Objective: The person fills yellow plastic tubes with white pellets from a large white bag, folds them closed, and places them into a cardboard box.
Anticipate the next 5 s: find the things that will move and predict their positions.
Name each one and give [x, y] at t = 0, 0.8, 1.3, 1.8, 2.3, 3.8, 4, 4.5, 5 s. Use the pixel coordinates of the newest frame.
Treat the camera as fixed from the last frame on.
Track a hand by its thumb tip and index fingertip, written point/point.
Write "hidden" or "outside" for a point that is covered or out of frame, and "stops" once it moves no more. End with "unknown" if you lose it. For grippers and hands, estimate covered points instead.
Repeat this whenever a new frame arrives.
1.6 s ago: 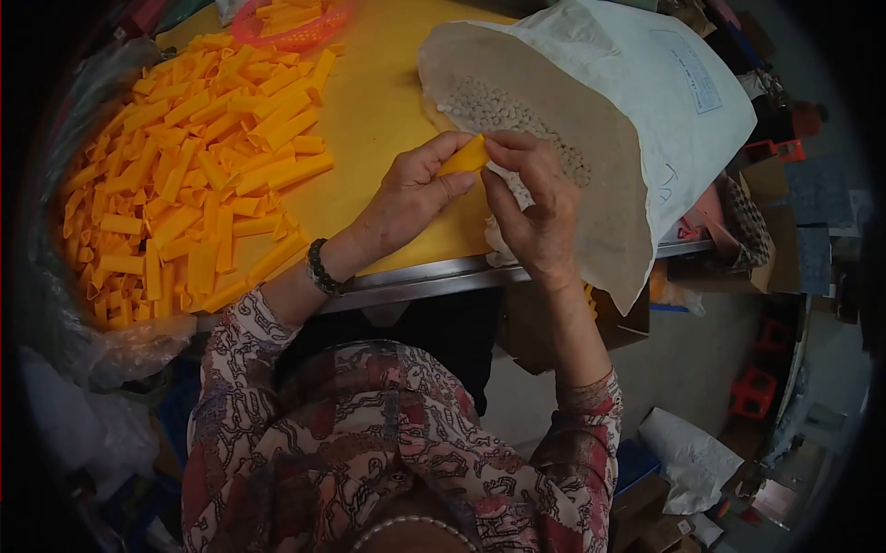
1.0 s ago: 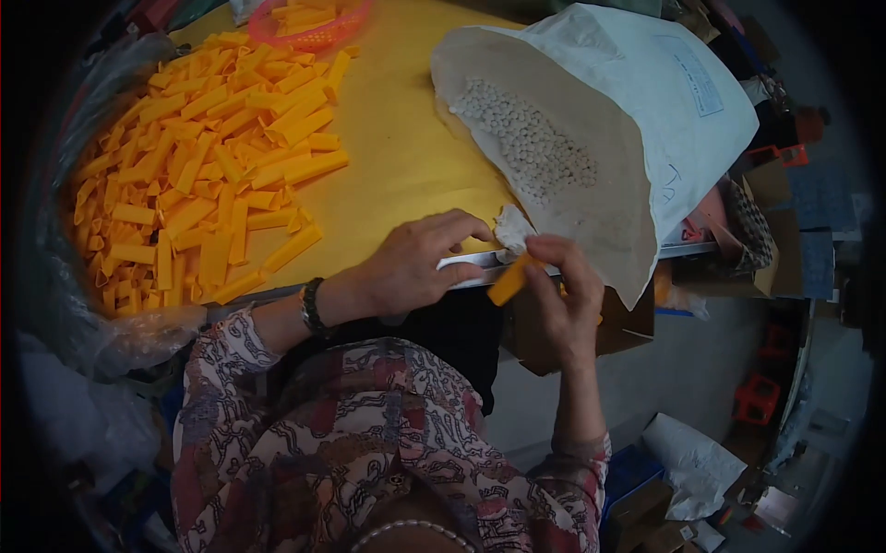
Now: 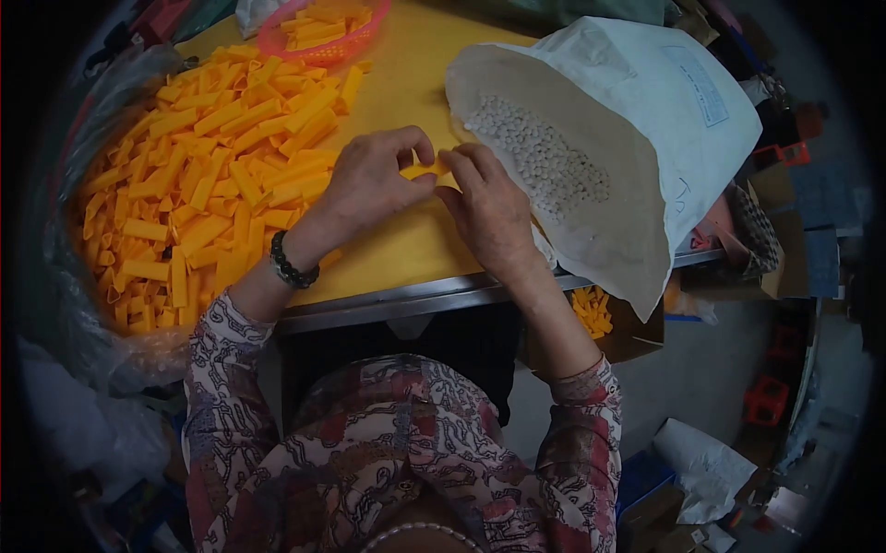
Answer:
yellow plastic tube: [424, 169] [447, 155] [472, 144] [513, 138] [524, 136] [518, 140] [523, 138] [497, 155] [503, 153]
left hand: [426, 181]/[419, 160] [453, 156]/[451, 133] [477, 157]/[473, 134] [506, 147]/[504, 134] [531, 147]/[525, 127] [525, 155]/[526, 130] [527, 156]/[529, 129] [496, 168]/[502, 142] [496, 169]/[506, 143]
right hand: [452, 187]/[454, 160] [485, 137]/[488, 127] [528, 139]/[524, 125] [528, 149]/[527, 138] [531, 125]/[529, 101] [558, 132]/[565, 115] [560, 130]/[568, 115] [555, 141]/[554, 130] [528, 129]/[524, 127]

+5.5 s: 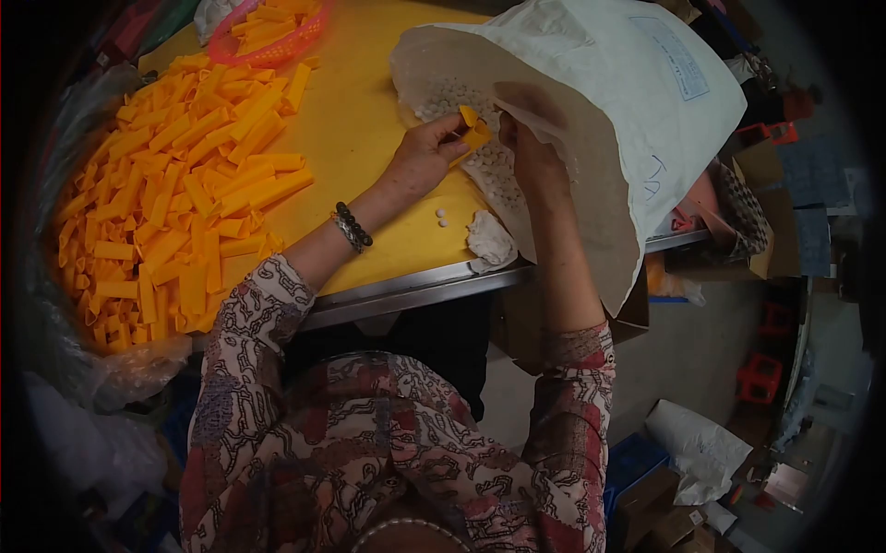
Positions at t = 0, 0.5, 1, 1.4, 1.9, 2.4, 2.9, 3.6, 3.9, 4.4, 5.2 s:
yellow plastic tube: [472, 137] [479, 141] [479, 137] [462, 144] [436, 154] [412, 157] [425, 171] [421, 175] [429, 184] [502, 308] hidden
left hand: [465, 146]/[476, 127] [471, 147]/[481, 128] [470, 145]/[481, 124] [460, 156]/[471, 130] [436, 160]/[449, 134] [424, 174]/[435, 151] [426, 196]/[442, 167] [425, 191]/[445, 165] [439, 200]/[451, 172] [411, 250]/[415, 228] [486, 144]/[503, 125]
right hand: [504, 106]/[495, 100] [506, 99]/[509, 84] [509, 96]/[516, 80] [508, 115]/[508, 108] [488, 115]/[488, 111] [429, 174]/[431, 163] [443, 154]/[432, 144] [443, 190]/[444, 162] [455, 203]/[450, 176] [526, 296]/[530, 281] [419, 260]/[428, 257]

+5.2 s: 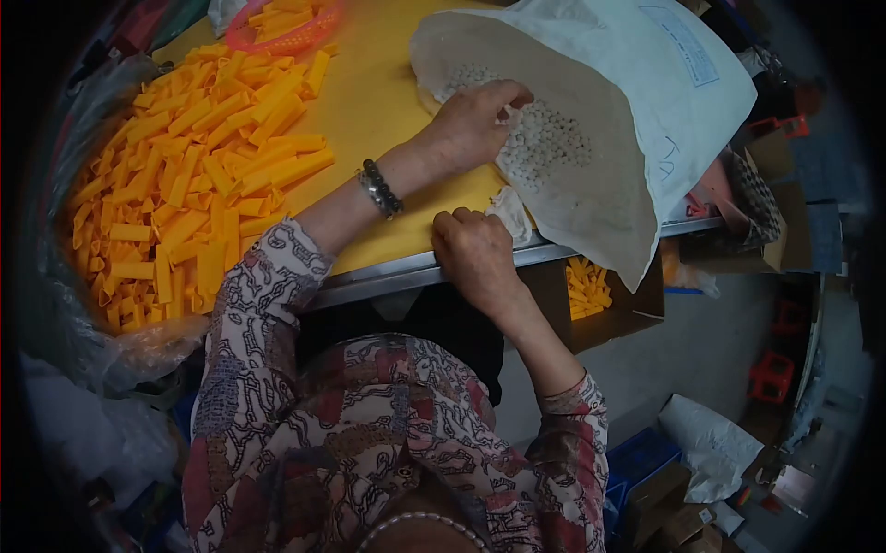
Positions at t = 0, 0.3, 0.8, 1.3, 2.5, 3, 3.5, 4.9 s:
yellow plastic tube: [305, 166] [316, 160] [338, 148] [455, 115] [491, 129] [509, 119] [500, 113] [475, 123]
left hand: [505, 122]/[521, 104] [327, 153]/[335, 139] [329, 161]/[334, 140] [444, 130]/[432, 117] [475, 137]/[487, 126] [517, 129]/[514, 108] [506, 135]/[505, 110] [484, 144]/[489, 112]
right hand: [441, 236]/[450, 234] [530, 168]/[531, 160] [466, 172]/[474, 146] [473, 157]/[484, 144] [509, 139]/[513, 128] [521, 126]/[520, 105] [526, 115]/[526, 100] [532, 121]/[537, 108]

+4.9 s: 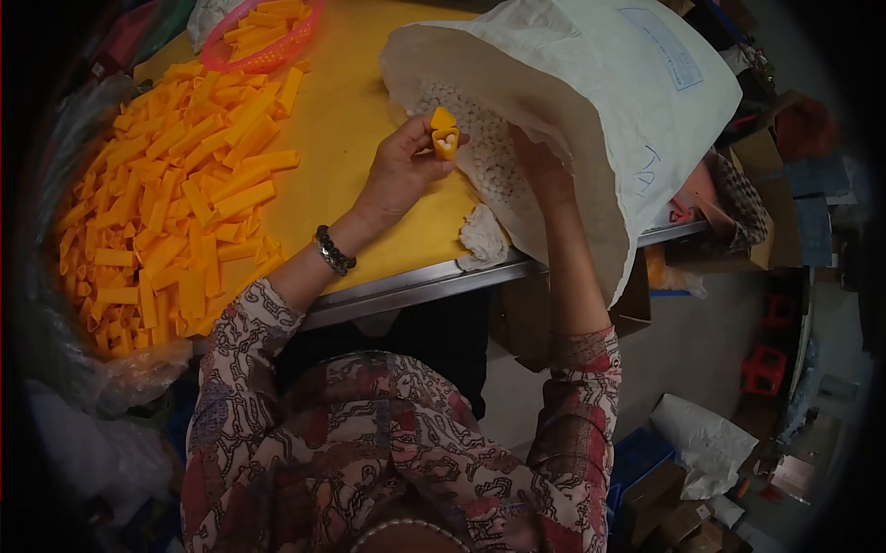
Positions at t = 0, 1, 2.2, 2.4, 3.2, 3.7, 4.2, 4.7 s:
yellow plastic tube: [444, 141] [432, 164] [453, 236] [524, 323] hidden hidden hidden hidden
yellow plastic tube: [274, 160] [274, 160] [274, 160] [274, 160] [303, 160] [417, 193] [440, 139] [486, 123]
left hand: [453, 163]/[458, 130] [431, 184]/[441, 147] [458, 254]/[460, 215] [349, 213]/[358, 182] [298, 165]/[305, 149] [396, 218]/[399, 198] [437, 156]/[430, 142] [466, 142]/[459, 134]
right hand: [505, 134]/[512, 119] [451, 143]/[440, 136] [468, 234]/[475, 215] [539, 312]/[543, 295] [421, 245]/[419, 234] [406, 213]/[418, 188] [481, 179]/[498, 155] [483, 150]/[492, 130]

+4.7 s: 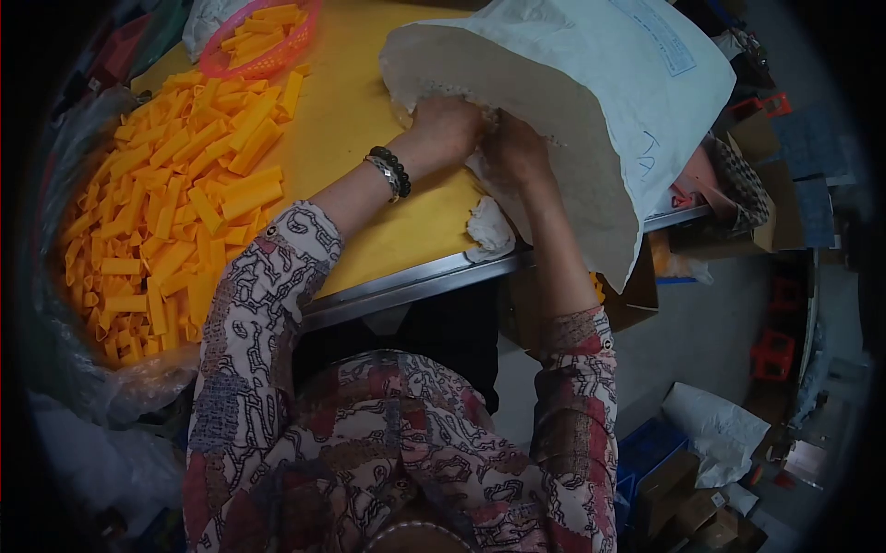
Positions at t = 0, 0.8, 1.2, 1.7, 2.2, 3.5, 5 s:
left hand: [468, 137]/[461, 129] [478, 140]/[473, 116] [475, 141]/[468, 120] [480, 147]/[473, 125] [477, 144]/[472, 121] [454, 144]/[474, 119] [451, 131]/[468, 108]
right hand: [485, 144]/[493, 124] [487, 106]/[491, 95] [478, 105]/[477, 98] [505, 95]/[505, 77] [495, 92]/[496, 85] [493, 125]/[479, 129] [501, 131]/[492, 136]

